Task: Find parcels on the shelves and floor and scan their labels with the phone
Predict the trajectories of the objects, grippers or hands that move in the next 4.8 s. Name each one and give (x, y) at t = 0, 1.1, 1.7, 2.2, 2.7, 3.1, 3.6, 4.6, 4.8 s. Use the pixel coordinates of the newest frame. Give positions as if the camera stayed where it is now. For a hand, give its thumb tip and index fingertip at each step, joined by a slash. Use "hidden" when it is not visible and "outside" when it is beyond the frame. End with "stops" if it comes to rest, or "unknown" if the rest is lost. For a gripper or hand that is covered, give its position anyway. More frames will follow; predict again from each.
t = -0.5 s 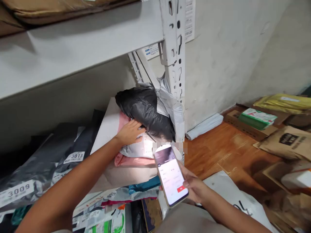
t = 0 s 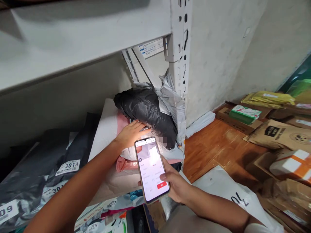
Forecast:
smartphone: (152, 169) (153, 164) (155, 163) (156, 159) (158, 158) (158, 156) (158, 154) (162, 157) (163, 158)
left hand: (144, 141)/(151, 130) (148, 138)/(152, 131) (150, 136)/(150, 129) (150, 131)/(149, 131) (150, 132)/(149, 132) (151, 133)/(149, 133) (150, 133)/(148, 133) (150, 134)/(152, 131) (149, 137)/(153, 132)
right hand: (160, 181)/(150, 155) (160, 177)/(153, 155) (161, 172)/(155, 153) (162, 168)/(155, 149) (164, 166)/(156, 147) (164, 162)/(157, 146) (164, 159)/(156, 144) (169, 163)/(158, 145) (171, 165)/(159, 145)

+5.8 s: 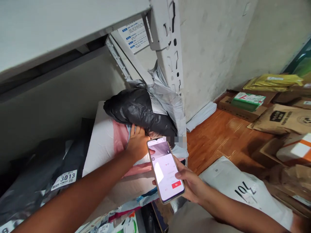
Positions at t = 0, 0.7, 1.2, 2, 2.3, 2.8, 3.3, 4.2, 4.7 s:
smartphone: (166, 170) (167, 170) (156, 162) (156, 163) (156, 163) (155, 161) (157, 166) (182, 174) (191, 171)
pale blue-grey plastic parcel: (142, 149) (144, 149) (136, 151) (135, 152) (136, 152) (138, 148) (136, 151) (143, 149) (143, 149)
left hand: (153, 145)/(152, 136) (150, 143)/(149, 134) (147, 138)/(148, 133) (149, 139)/(149, 133) (151, 138)/(151, 133) (156, 131)/(153, 129) (150, 132)/(150, 131) (115, 110)/(104, 98) unknown
right hand: (176, 179)/(163, 156) (177, 180)/(163, 158) (163, 172)/(152, 150) (163, 173)/(153, 151) (163, 175)/(154, 152) (161, 173)/(156, 150) (163, 190)/(157, 152) (195, 200)/(176, 155) (208, 198)/(183, 153)

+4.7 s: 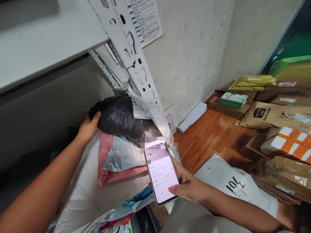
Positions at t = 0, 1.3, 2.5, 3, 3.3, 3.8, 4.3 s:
smartphone: (162, 172) (174, 162) (182, 158) (179, 159) (181, 161) (180, 161) (181, 147)
right hand: (171, 194)/(159, 156) (188, 155)/(162, 149) (197, 150)/(163, 140) (198, 183)/(165, 144) (201, 187)/(165, 143) (200, 189)/(164, 146) (203, 162)/(169, 134)

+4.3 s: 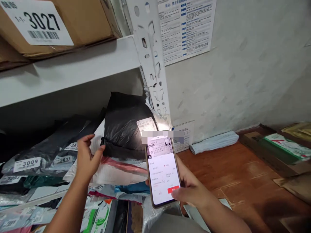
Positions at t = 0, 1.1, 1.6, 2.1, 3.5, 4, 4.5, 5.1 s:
smartphone: (163, 170) (194, 165) (171, 164) (153, 163) (94, 223) outside outside outside
right hand: (172, 196)/(162, 153) (208, 174)/(190, 154) unknown

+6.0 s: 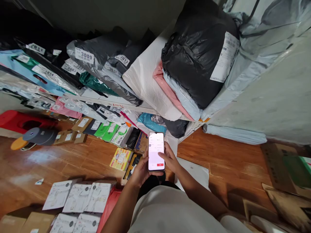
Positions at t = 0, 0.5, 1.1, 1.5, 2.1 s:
left hand: (150, 157)/(150, 146) (148, 157)/(149, 146) (148, 160)/(148, 146) (149, 168)/(147, 146) (145, 169)/(146, 146)

